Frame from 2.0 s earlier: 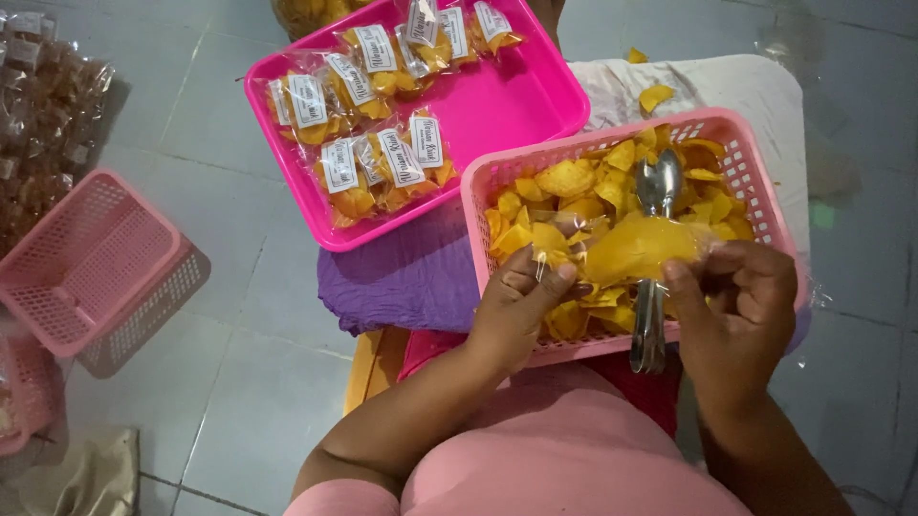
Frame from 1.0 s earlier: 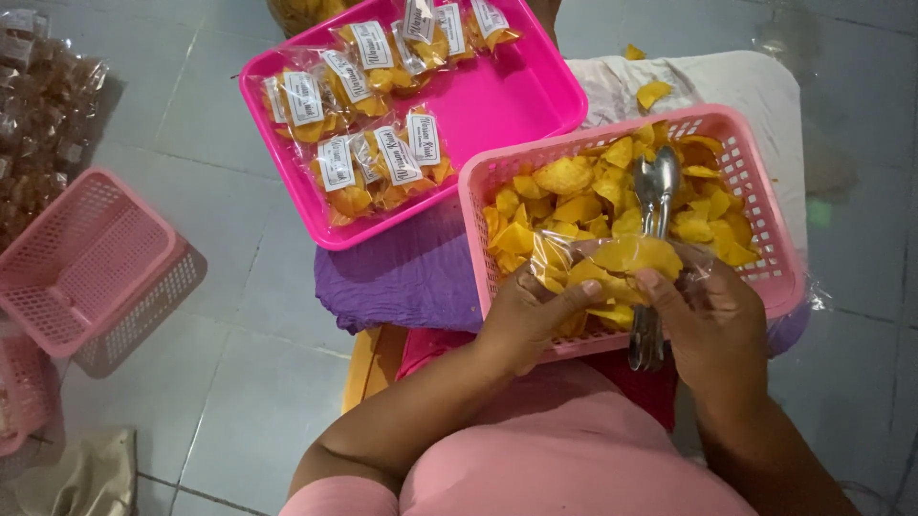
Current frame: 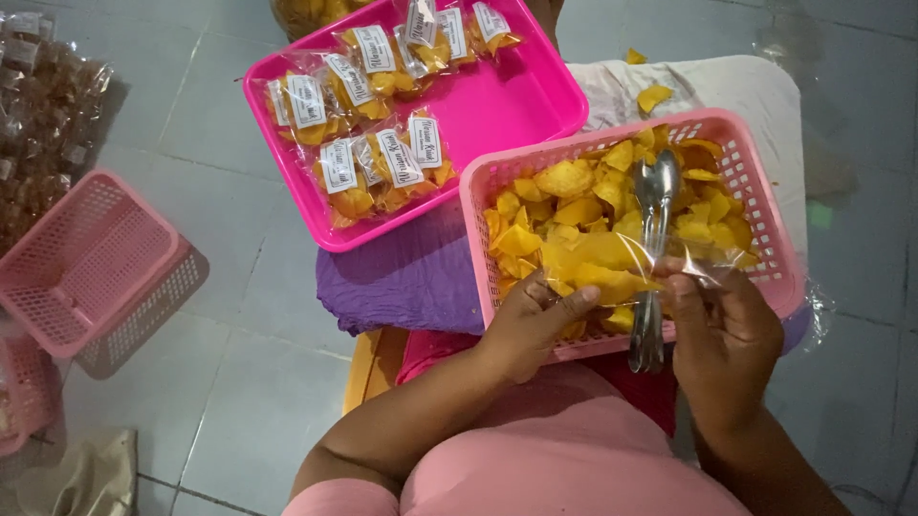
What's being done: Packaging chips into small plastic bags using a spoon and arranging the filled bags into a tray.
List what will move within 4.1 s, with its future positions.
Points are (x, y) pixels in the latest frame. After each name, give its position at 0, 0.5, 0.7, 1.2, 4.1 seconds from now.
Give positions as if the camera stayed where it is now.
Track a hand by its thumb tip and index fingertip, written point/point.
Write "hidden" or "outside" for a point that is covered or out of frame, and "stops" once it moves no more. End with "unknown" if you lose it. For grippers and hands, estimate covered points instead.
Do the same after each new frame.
small clear bag of chips: (624, 267) (518, 204) (535, 211) (517, 204) (544, 203)
metal tongs: (651, 258) (651, 258) (651, 258) (773, 296) (740, 306)
left hand: (593, 289)/(605, 273) (474, 232)/(498, 217) (473, 230)/(505, 210) (453, 226)/(481, 205) (478, 229)/(511, 215)
right hand: (681, 280)/(676, 268) (703, 374)/(677, 332) (664, 370)/(640, 328) outside/(904, 332) (858, 370)/(829, 338)

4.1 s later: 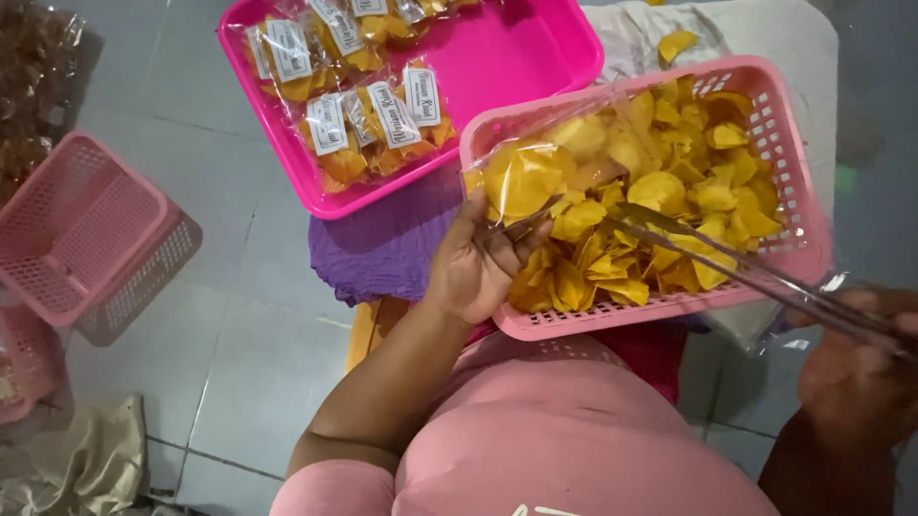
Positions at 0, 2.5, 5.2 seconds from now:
metal tongs: (767, 280) (787, 274) (820, 193)
left hand: (479, 193)/(515, 178) (483, 194)/(525, 178) (494, 197)/(535, 184)
right hand: (887, 347)/(856, 312) (897, 361)/(899, 301) outside

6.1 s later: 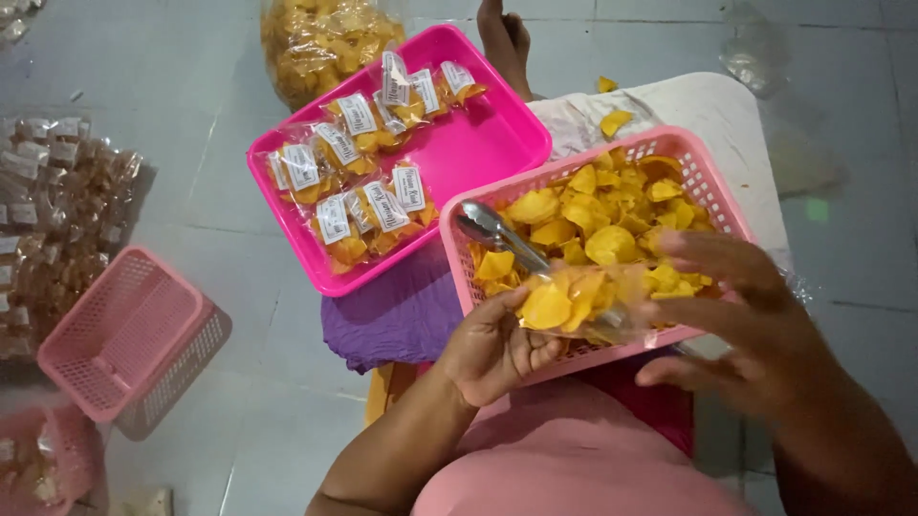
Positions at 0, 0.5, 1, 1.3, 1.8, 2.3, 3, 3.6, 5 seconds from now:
small clear bag of chips: (581, 301) (541, 264) (517, 267) (517, 268) (524, 270) (540, 268) (590, 276) (592, 279) (582, 278)
white printed paper label: hidden hidden hidden hidden hidden hidden (740, 269) (649, 277) (627, 277)
left hand: (526, 290)/(557, 282) (494, 275)/(519, 258) (479, 268)/(511, 252) (479, 268)/(515, 253) (483, 267)/(519, 256) (493, 266)/(522, 251) (518, 275)/(537, 246) (527, 273)/(548, 242) (527, 271)/(548, 237)
right hand: (652, 372)/(669, 305) (825, 287)/(819, 278) (714, 345)/(709, 342) (712, 336)/(697, 324) (693, 336)/(696, 327) (725, 346)/(721, 334) (791, 272)/(788, 264) (676, 269)/(673, 256) (645, 273)/(665, 269)

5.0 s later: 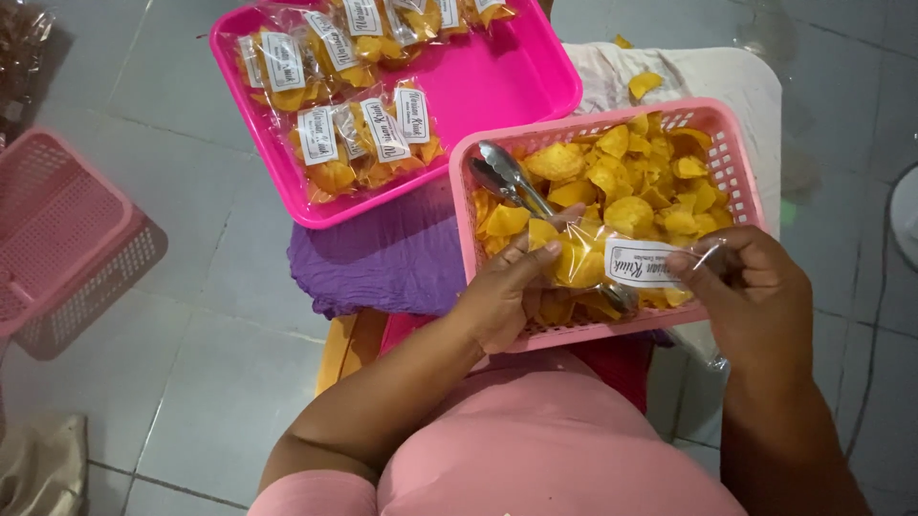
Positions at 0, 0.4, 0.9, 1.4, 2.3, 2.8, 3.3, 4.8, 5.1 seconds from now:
small clear bag of chips: (610, 258) (610, 258) (608, 258) (610, 258) (609, 258) (652, 260) (623, 322) hidden (641, 393)
white printed paper label: (653, 264) (648, 267) (651, 265) (632, 264) (601, 263) (626, 257) hidden hidden hidden
left hand: (560, 244)/(580, 209) (559, 243)/(579, 212) (558, 243)/(576, 208) (554, 243)/(574, 210) (567, 255)/(574, 218) (550, 264)/(527, 189) (594, 294)/(612, 262) (578, 273)/(591, 248) (585, 303)/(616, 277)
right hand: (673, 263)/(694, 261) (677, 264)/(709, 261) (716, 268)/(697, 263) (672, 270)/(682, 266) (658, 272)/(667, 263) (693, 291)/(706, 283) (745, 282)/(746, 250) (580, 379)/(555, 359) (704, 418)/(683, 398)

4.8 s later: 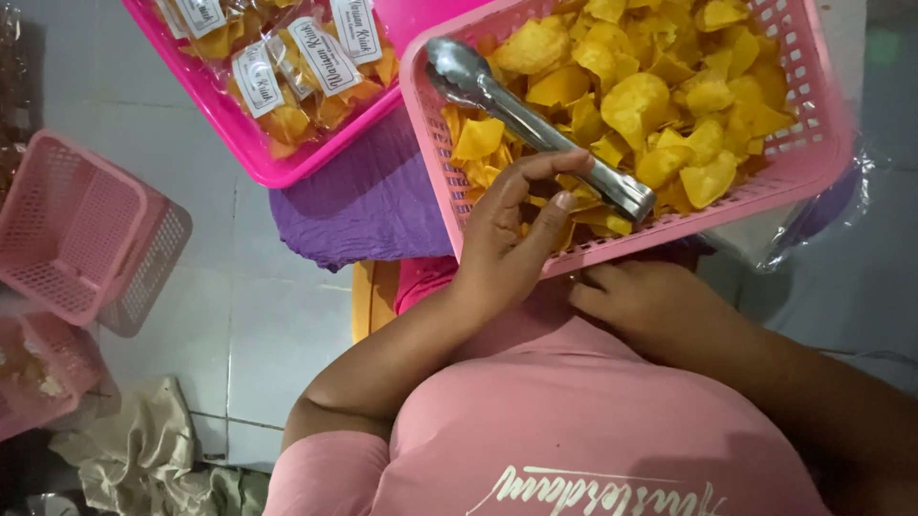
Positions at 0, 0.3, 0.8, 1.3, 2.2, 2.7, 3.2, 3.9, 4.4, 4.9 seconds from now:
small clear bag of chips: hidden (661, 320) (645, 212) (617, 235) (600, 211) (596, 220) (594, 244) (595, 227) (587, 231) (592, 192)
white printed paper label: hidden hidden (632, 201) hidden hidden hidden hidden hidden hidden (608, 194)
left hand: (564, 190)/(578, 156) (558, 233)/(604, 191) (606, 255)/(606, 208) (605, 246)/(609, 191) (563, 196)/(564, 196) (573, 185)/(572, 169) (551, 185)/(562, 188) (580, 205)/(604, 143) (524, 193)/(591, 125) (582, 214)/(582, 142)
right hand: (597, 305)/(566, 288) (741, 342)/(712, 322) (708, 243)/(728, 200) (686, 240)/(674, 212) (631, 195)/(667, 123) (632, 185)/(634, 167) (656, 197)/(633, 199) (670, 216)/(649, 206) (632, 241)/(631, 186) (620, 210)/(671, 86)

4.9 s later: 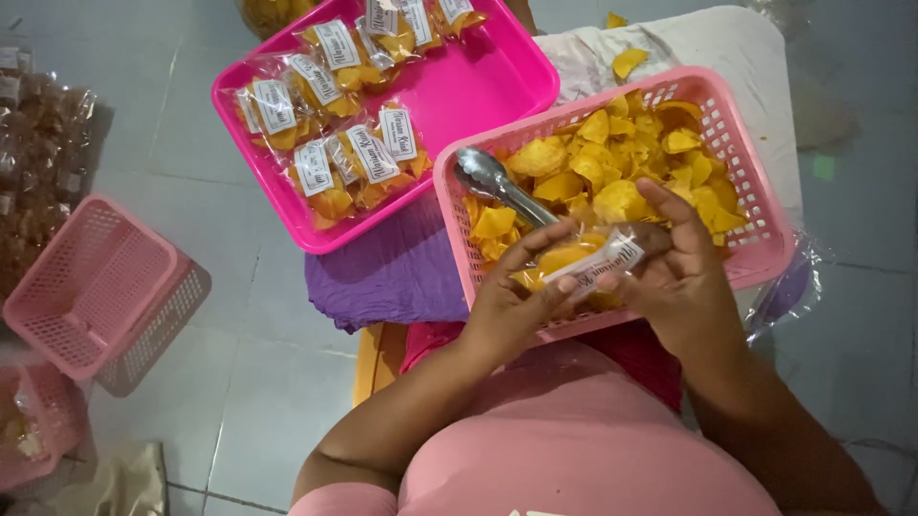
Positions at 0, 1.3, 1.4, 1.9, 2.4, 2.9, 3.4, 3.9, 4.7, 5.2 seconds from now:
small clear bag of chips: (581, 267) (297, 186) (306, 186) (310, 176) (296, 190) stops
white printed paper label: (594, 268) (299, 178) (307, 179) (309, 165) (293, 182) stops
empty clear plastic bag: hidden hidden hidden hidden hidden hidden hidden (734, 271) (871, 294) (640, 313)
left hand: (574, 283)/(573, 228) (292, 196)/(284, 204) (299, 198)/(290, 208) (317, 194)/(293, 156) (325, 188)/(249, 171) (509, 386)/(498, 316) (692, 381)/(725, 333) (679, 365)/(685, 321) (671, 371)/(692, 326) (624, 313)/(634, 252)
right hand: (604, 281)/(636, 193) (703, 265)/(700, 235) (704, 261)/(702, 235) (708, 264)/(713, 235) (850, 277)/(855, 260) (792, 296)/(803, 282) (765, 300)/(769, 288) (742, 287)/(757, 274) outside (684, 324)/(669, 316)

